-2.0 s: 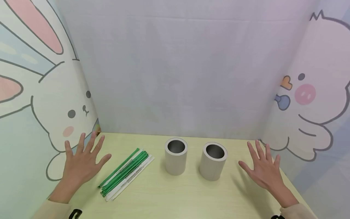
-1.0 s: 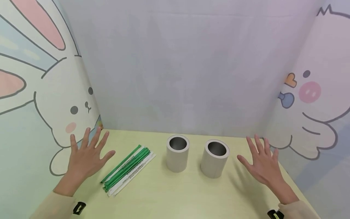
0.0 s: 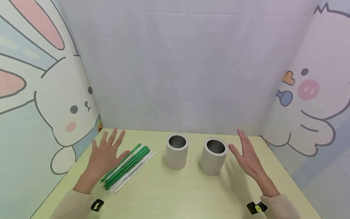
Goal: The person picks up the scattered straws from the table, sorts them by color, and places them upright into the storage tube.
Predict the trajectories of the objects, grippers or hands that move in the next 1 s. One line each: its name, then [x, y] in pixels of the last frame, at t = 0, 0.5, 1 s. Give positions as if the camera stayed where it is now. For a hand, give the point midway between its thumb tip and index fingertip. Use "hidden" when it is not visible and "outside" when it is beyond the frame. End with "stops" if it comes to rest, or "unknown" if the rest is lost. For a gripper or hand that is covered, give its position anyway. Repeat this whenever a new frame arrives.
left hand: [124, 143] [133, 147] [138, 149]

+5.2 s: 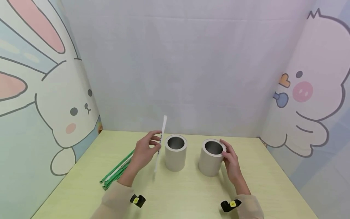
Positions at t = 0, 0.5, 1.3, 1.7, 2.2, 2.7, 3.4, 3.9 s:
white paper-wrapped straw: [160, 144] [180, 134] [202, 121] [206, 133] [210, 148] stops
left hand: [160, 140] [179, 129] [201, 117] [205, 128] [202, 129] [179, 124] [143, 141] [133, 163]

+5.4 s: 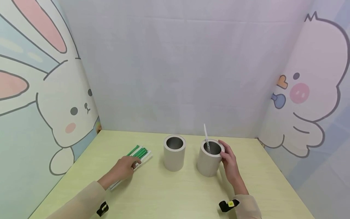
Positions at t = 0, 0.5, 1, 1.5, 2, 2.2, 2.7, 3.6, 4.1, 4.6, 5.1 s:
white paper-wrapped straw: [131, 170] [136, 161] [145, 155] [159, 141] [178, 128] [185, 124] [199, 122] [209, 148] stops
left hand: [134, 169] [138, 158] [145, 150] [159, 139] [177, 126] [184, 122] [199, 119] [202, 130] [178, 129] [147, 141] [136, 158]

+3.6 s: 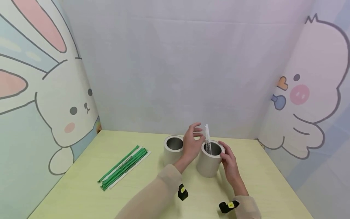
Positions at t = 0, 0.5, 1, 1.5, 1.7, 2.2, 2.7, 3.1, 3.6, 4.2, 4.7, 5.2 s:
white paper-wrapped straw: [131, 170] [131, 170] [131, 170] [131, 170] [131, 170] [131, 169] [133, 169] [132, 169] [135, 164] [145, 150] [168, 141] [189, 129]
left hand: [203, 131] [178, 130] [147, 141] [136, 158] [134, 163] [132, 169] [131, 170] [132, 170] [134, 164] [144, 149] [168, 140] [189, 128]

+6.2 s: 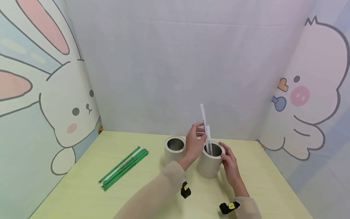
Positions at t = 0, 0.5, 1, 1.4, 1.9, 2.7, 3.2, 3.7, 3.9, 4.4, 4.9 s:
white paper-wrapped straw: [206, 131] [208, 150] stops
white paper-wrapped straw: [124, 165] [124, 165] [124, 165] [124, 165] [124, 165] [124, 165] [124, 166] [124, 166] [125, 163] [132, 150] [142, 147]
left hand: [205, 130] [202, 131] [179, 126] [155, 131] [136, 144] [125, 161] [125, 162] [126, 161] [126, 160] [133, 147] [141, 145]

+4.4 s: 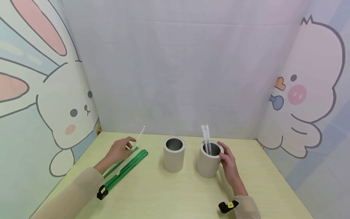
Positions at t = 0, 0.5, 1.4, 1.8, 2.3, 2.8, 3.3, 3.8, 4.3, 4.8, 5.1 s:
white paper-wrapped straw: [131, 150] [141, 147] [178, 136] [192, 124] [202, 123] [205, 133] [206, 149] stops
left hand: [132, 148] [140, 145] [178, 135] [192, 124] [201, 122] [203, 132] [196, 130] [169, 129] [147, 138] [137, 140] [136, 142]
right hand: [221, 149] [222, 149] [222, 149] [221, 149] [221, 149] [221, 149] [221, 149] [224, 147] [217, 140] [197, 139] [189, 140]

